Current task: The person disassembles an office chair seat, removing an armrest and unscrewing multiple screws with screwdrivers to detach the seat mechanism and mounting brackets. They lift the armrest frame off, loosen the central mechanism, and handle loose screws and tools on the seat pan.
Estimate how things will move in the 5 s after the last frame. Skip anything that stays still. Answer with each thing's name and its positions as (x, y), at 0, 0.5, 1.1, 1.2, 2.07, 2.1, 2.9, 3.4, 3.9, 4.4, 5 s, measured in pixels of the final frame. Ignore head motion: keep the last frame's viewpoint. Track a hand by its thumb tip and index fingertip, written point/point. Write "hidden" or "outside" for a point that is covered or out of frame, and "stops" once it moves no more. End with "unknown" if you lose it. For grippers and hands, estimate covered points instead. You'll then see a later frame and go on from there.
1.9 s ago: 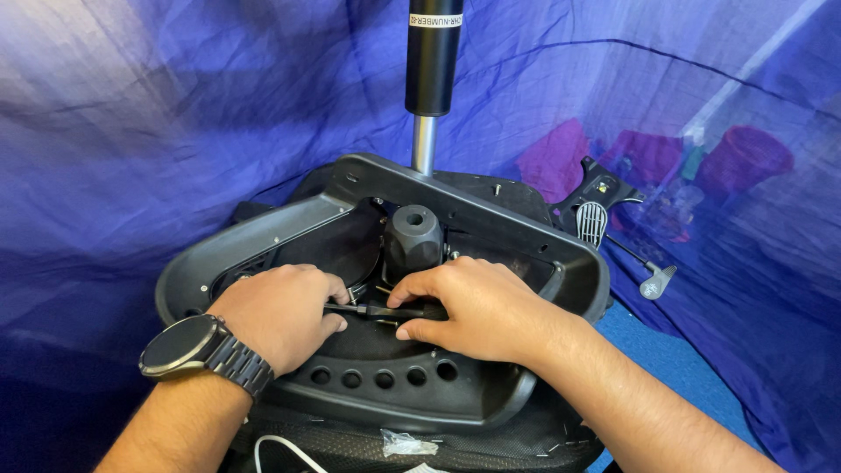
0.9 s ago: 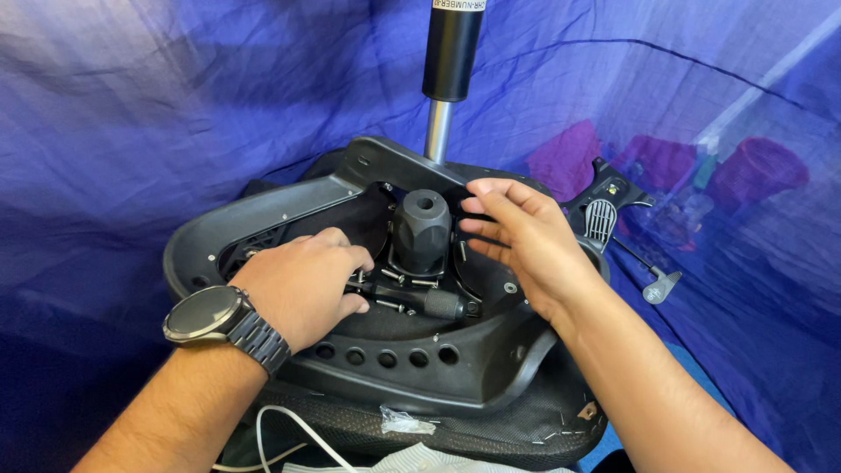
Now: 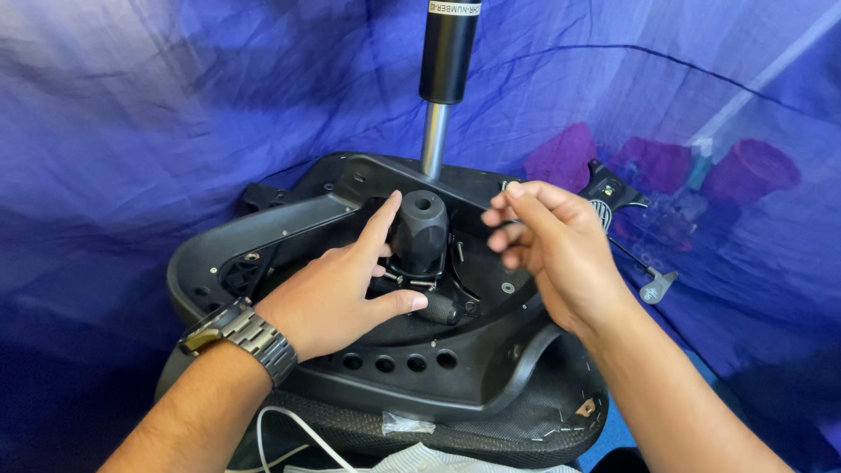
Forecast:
yellow and black screwdriver: hidden hidden hidden hidden hidden hidden (426, 315) (411, 333) (405, 336) (418, 235) (431, 243)
left hand: (428, 302)/(392, 184) (427, 299)/(393, 185) (421, 300)/(389, 186) (419, 300)/(390, 186) (402, 301)/(384, 186) (402, 302)/(384, 188) (398, 304)/(378, 184) (397, 314)/(378, 187) (358, 295)/(383, 191) (343, 286)/(381, 191) (280, 227)/(284, 181)
right hand: (515, 189)/(499, 204) (539, 241)/(533, 271) (505, 238)/(510, 207) (504, 230)/(507, 200) (502, 231)/(488, 218) (510, 226)/(495, 212) (491, 296)/(481, 222) (441, 337)/(415, 304) (436, 337)/(410, 327) (444, 266)/(428, 200) (404, 275)/(409, 261)

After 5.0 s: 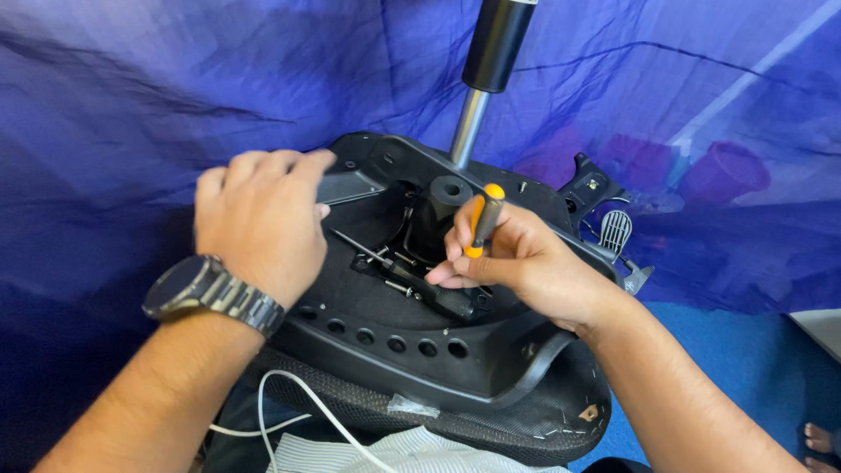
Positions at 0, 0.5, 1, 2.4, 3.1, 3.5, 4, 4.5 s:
yellow and black screwdriver: (482, 229) (486, 225) (427, 195) (374, 258) (366, 272) (368, 261) (376, 229) (375, 188)
black plastic armrest frame: (396, 343) (411, 352) (417, 355) (402, 355) stops
left hand: (323, 203)/(329, 156) (276, 217)/(275, 187) (269, 213)/(286, 192) (333, 325)/(353, 309) (327, 323)/(344, 307) (322, 326)/(336, 314) (308, 322)/(338, 303) (290, 300)/(298, 228)
right hand: (454, 259)/(459, 245) (454, 255)/(475, 254) (426, 171)/(389, 203) (363, 254)/(361, 264) (355, 275)/(352, 279) (357, 256)/(352, 265) (377, 226)/(369, 198) (382, 199)/(366, 175)

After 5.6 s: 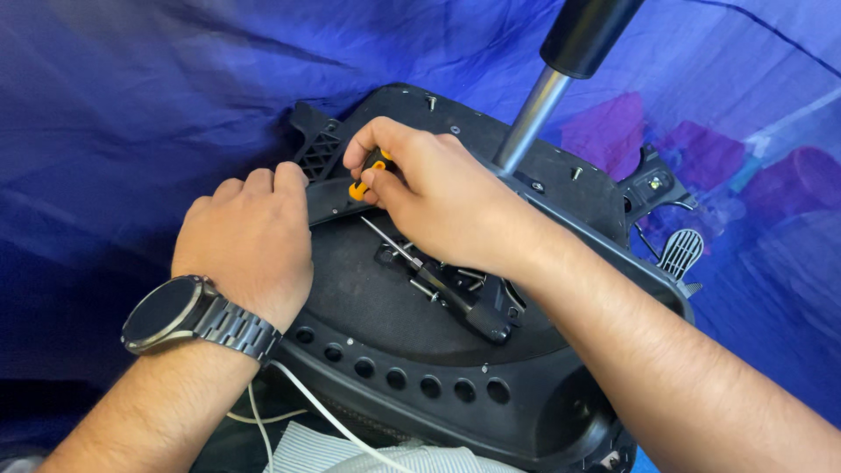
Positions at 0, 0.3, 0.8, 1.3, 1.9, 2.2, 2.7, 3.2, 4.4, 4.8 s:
yellow and black screwdriver: (367, 179) (365, 174) (366, 178) (363, 181) (355, 187) (354, 191) (353, 192) (353, 186) (350, 177) (351, 176)
left hand: (283, 221)/(287, 194) (291, 231)/(288, 194) (292, 231)/(288, 196) (282, 224)/(286, 197) (282, 228)/(284, 197) (281, 227)/(283, 196) (285, 224)/(287, 192) (293, 233)/(287, 198) stops
right hand: (370, 173)/(357, 164) (365, 161)/(351, 162) (370, 170)/(355, 170) (370, 176)/(353, 165) (359, 177)/(345, 169) (358, 175)/(350, 169) (355, 173)/(355, 163) (349, 170)/(344, 156) (360, 164)/(336, 125) (361, 168)/(331, 100)

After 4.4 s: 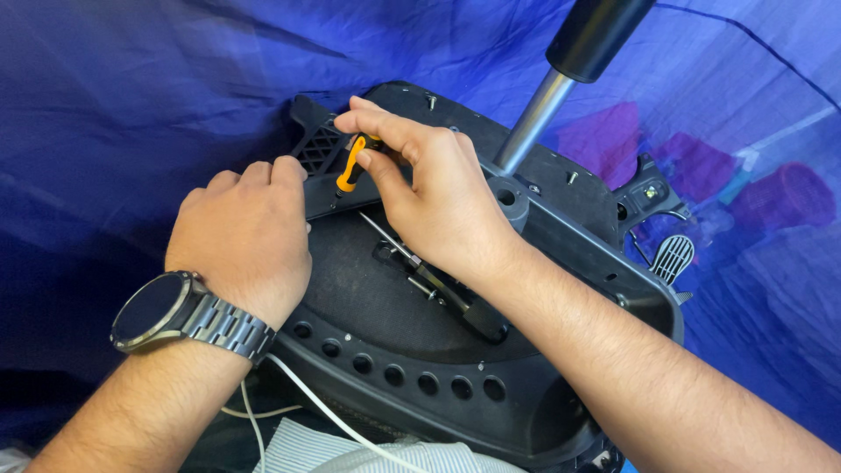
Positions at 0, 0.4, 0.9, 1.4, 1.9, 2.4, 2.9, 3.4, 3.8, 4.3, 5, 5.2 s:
right hand: (364, 154)/(342, 113) (365, 158)/(339, 87) (356, 153)/(339, 115) (366, 164)/(332, 116) (371, 165)/(333, 123) (368, 162)/(336, 120) (358, 159)/(334, 117) (361, 163)/(332, 117) (367, 161)/(339, 124) (360, 165)/(348, 133) (380, 161)/(360, 116) (368, 156)/(362, 123)

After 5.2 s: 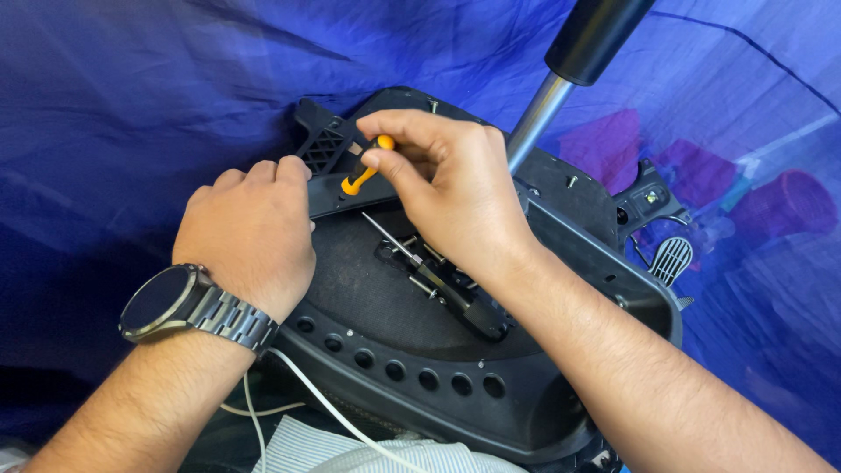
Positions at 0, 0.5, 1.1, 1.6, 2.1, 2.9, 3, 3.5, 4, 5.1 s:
yellow and black screwdriver: (363, 172) (385, 139) (379, 171) (389, 164) (403, 149) (384, 158) (383, 160) (379, 164) (376, 173) (373, 178)
left hand: (300, 223)/(293, 181) (342, 189)/(314, 177) (339, 197)/(327, 201) (338, 187)/(328, 202) (331, 189)/(327, 200) (329, 190)/(326, 186) (322, 186)/(323, 184) (318, 179)/(330, 183) (318, 179)/(327, 163) (322, 234)/(322, 193)
right hand: (371, 156)/(366, 124) (415, 101)/(398, 77) (370, 167)/(366, 153) (384, 151)/(359, 112) (404, 124)/(396, 104) (381, 155)/(374, 146) (385, 161)/(372, 144) (385, 169)/(357, 143) (377, 168)/(351, 145) (369, 174)/(358, 157)

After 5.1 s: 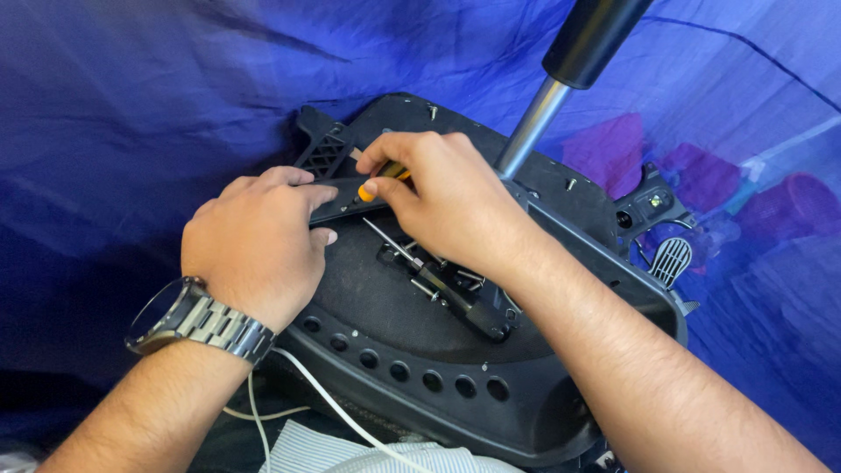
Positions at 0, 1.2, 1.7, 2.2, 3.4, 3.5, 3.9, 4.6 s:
yellow and black screwdriver: (377, 184) (364, 164) (349, 172) (367, 151) (527, 97) (522, 101) (443, 137) (476, 159)
left hand: (327, 239)/(327, 199) (323, 240)/(327, 201) (320, 238)/(323, 201) (324, 236)/(323, 200) (363, 263)/(377, 183) (367, 262)/(382, 175) (402, 244)/(335, 120) (397, 219)/(350, 148)
right hand: (372, 180)/(362, 164) (357, 158)/(365, 121) (341, 163)/(331, 141) (347, 152)/(353, 116) (558, 72)/(500, 88) (549, 72)/(488, 98) (442, 145)/(432, 123) (495, 112)/(489, 100)

